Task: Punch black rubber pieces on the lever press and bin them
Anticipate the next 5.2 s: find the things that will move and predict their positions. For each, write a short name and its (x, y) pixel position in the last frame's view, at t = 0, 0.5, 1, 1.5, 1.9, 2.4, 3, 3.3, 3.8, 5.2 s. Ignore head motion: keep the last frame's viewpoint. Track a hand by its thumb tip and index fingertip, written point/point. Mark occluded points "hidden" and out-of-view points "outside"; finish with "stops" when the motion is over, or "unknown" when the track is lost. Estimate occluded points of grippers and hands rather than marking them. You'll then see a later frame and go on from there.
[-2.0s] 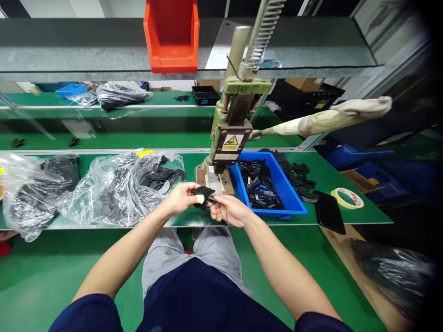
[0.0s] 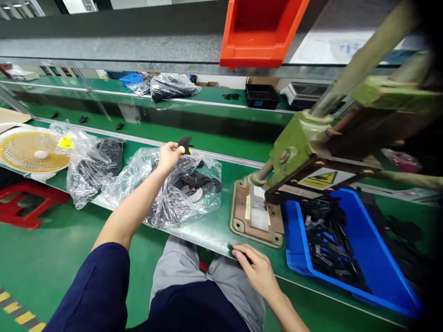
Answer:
tape-wrapped press lever: (412, 180) (412, 180) (412, 180) (412, 180) (412, 180) (412, 180) (412, 180) (412, 180) (412, 180) outside
black rubber and clip assembly: (185, 144) (172, 135) (162, 128) (170, 136) stops
black plastic clip: hidden hidden hidden hidden hidden (344, 238) (275, 279) (268, 277) (265, 274) (262, 202)

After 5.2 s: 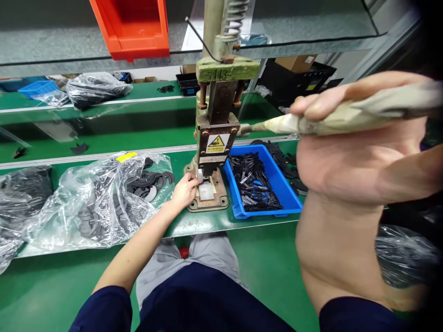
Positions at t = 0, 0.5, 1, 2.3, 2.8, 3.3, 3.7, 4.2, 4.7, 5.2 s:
tape-wrapped press lever: (332, 118) (256, 177) stops
curved black rubber piece: hidden hidden (148, 181) (190, 185) (191, 185) (193, 184) stops
curved black rubber piece: hidden hidden hidden hidden hidden hidden hidden (149, 186) (163, 181) (197, 178)
left hand: (193, 186)/(202, 182) (191, 187)/(201, 183) (145, 187)/(146, 182) (203, 180)/(196, 180) unknown

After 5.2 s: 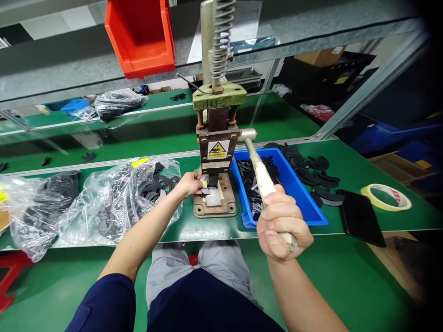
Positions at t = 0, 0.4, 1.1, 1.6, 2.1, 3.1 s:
tape-wrapped press lever: (264, 183) (264, 182) (276, 171) (288, 160) (333, 116) (333, 116)
curved black rubber piece: (204, 184) (204, 187) (206, 187) (200, 190) (185, 204) (188, 243)
left hand: (206, 187)/(202, 183) (206, 187)/(203, 182) (207, 187)/(205, 183) (207, 190)/(202, 187) (192, 209)/(189, 203) (180, 236)/(188, 236)

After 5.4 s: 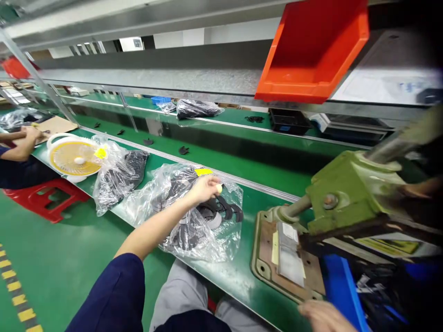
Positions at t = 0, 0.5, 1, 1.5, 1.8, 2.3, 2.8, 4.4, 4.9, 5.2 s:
black plastic clip: hidden hidden (375, 307) outside outside outside outside (293, 250) stops
left hand: (220, 189)/(220, 182) (250, 286)/(252, 275) (255, 281)/(251, 272) outside/(310, 329) outside outside outside (270, 244)/(286, 247) (238, 215)/(243, 212) (236, 208)/(243, 208)

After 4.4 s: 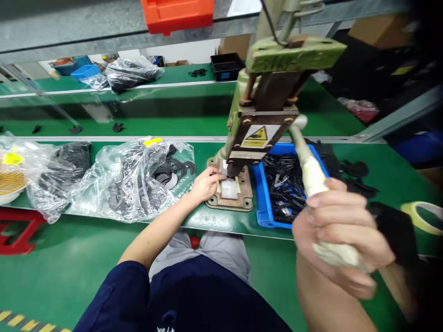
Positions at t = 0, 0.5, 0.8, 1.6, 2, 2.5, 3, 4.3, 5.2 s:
curved black rubber piece: hidden hidden hidden hidden hidden (176, 174) (193, 194) (225, 180) (233, 174)
left hand: (214, 181)/(225, 179) (187, 170)/(192, 167) (187, 166)/(195, 164) (183, 172)/(190, 167) (179, 175)/(187, 172) (176, 176)/(182, 169) (187, 187)/(196, 190) (226, 176)/(217, 173) (228, 176)/(223, 168)
right hand: (374, 266)/(330, 236) (340, 260)/(315, 240) (334, 252)/(312, 239) (324, 250)/(313, 239) (326, 250)/(311, 239) (326, 251)/(311, 238) (333, 255)/(312, 237) (329, 249)/(313, 239) (327, 250)/(315, 240)

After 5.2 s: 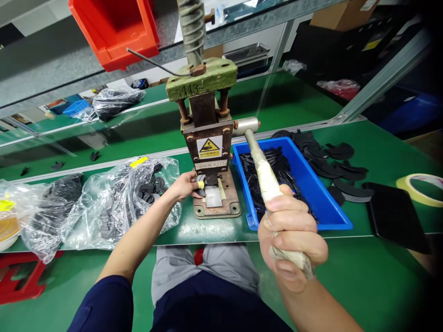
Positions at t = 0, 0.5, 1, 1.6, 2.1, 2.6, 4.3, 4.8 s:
curved black rubber piece: (201, 187) (202, 188) (206, 190) (197, 190) (188, 195) (188, 195) hidden hidden
curved black rubber piece: hidden hidden hidden hidden (153, 198) (154, 194) (205, 188) hidden
left hand: (209, 186)/(205, 178) (209, 186)/(204, 184) (206, 188)/(202, 183) (197, 181)/(195, 181) (155, 203)/(155, 198) (154, 196)/(152, 194) (206, 186)/(200, 184) unknown
right hand: (280, 260)/(274, 249) (282, 255)/(279, 249) (281, 261)/(276, 249) (273, 254)/(272, 247) (291, 264)/(282, 243) (276, 257)/(280, 247) unknown

